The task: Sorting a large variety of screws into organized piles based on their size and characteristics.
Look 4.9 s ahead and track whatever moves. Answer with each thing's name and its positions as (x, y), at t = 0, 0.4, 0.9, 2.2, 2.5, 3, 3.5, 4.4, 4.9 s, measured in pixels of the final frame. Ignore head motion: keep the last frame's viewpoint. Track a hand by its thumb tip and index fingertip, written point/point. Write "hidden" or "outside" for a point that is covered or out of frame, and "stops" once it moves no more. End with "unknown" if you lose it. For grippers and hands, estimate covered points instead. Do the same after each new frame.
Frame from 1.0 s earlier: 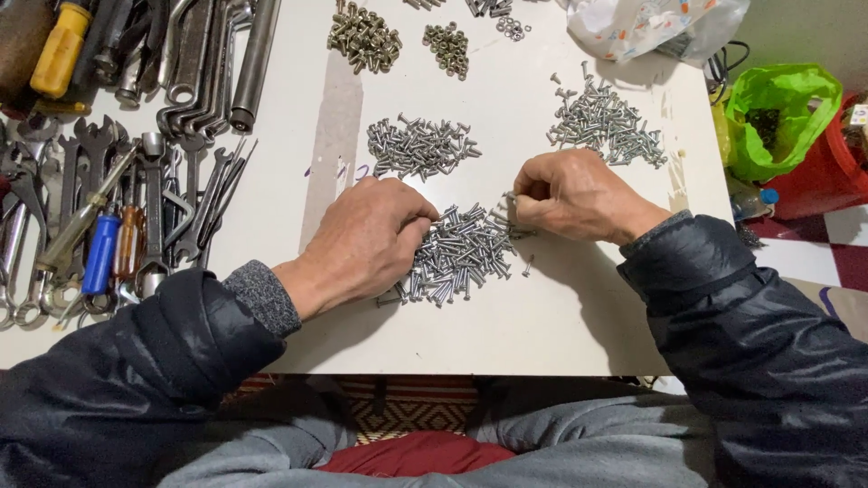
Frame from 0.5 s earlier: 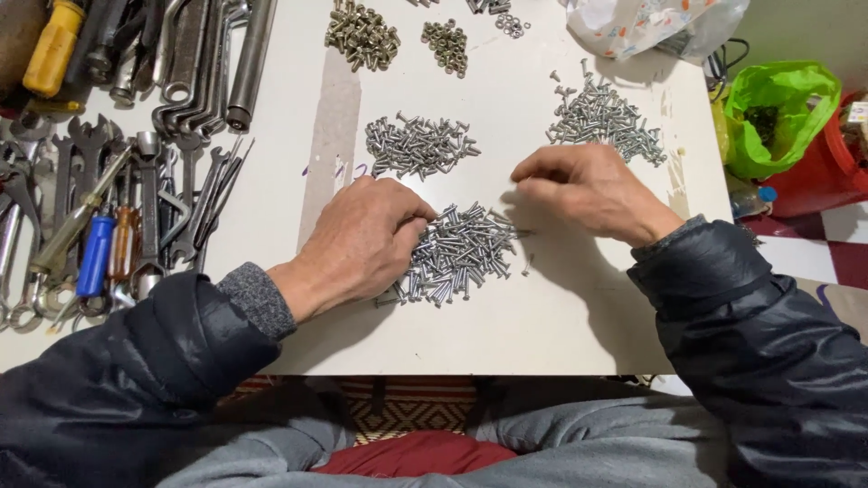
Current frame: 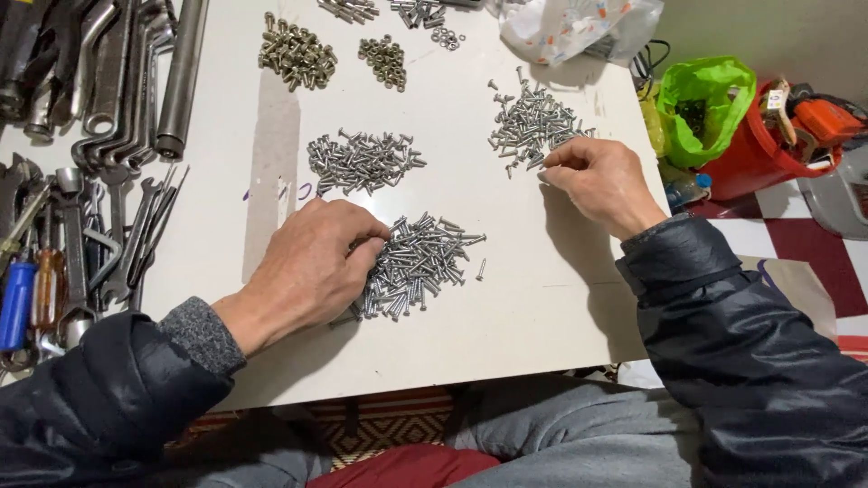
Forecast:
short silver screw: hidden hidden hidden (537, 181) (532, 178) (493, 151) (376, 143) hidden hidden
silver screw: (538, 169) (518, 167) (515, 169) hidden hidden hidden hidden hidden hidden
left hand: (370, 242)/(382, 235) (374, 244)/(384, 241) (382, 244)/(392, 244) (526, 200)/(519, 179) (515, 190)/(517, 188) (487, 181)/(489, 185) (364, 145)/(365, 148) (476, 234)/(472, 228) (469, 228)/(461, 223)
right hand: (552, 177)/(546, 167) (529, 174)/(523, 163) (522, 177)/(514, 160) (557, 182)/(538, 174) (557, 181)/(540, 172) (554, 183)/(536, 173) (547, 178)/(530, 171) (544, 177)/(528, 155) (545, 179)/(544, 167)

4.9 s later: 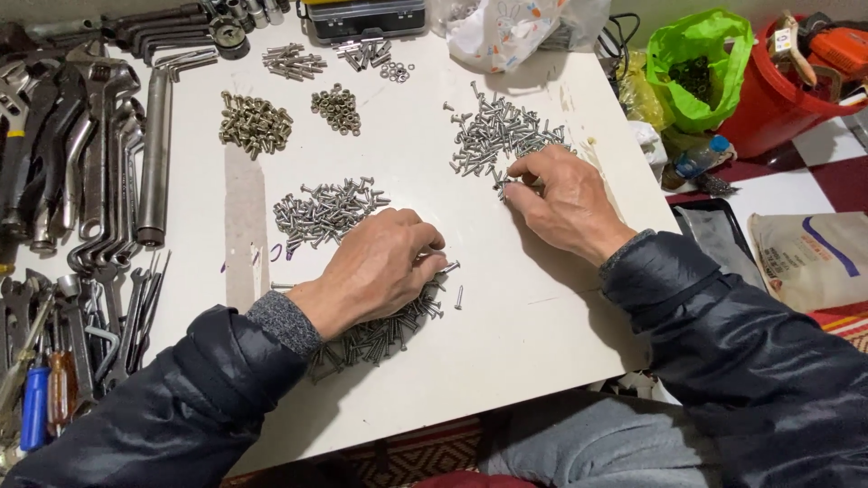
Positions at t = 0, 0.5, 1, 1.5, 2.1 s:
small bunch of silver screws: (503, 187) (507, 196) (502, 204) (498, 223) (500, 224)
left hand: (438, 254)/(434, 248) (438, 259)/(435, 255) (438, 261)/(433, 257) (423, 248)/(434, 253) (417, 250)/(435, 250)
right hand: (511, 187)/(510, 174) (521, 198)/(512, 187) (517, 205)/(510, 194) (511, 230)/(509, 225) (510, 234)/(509, 222)

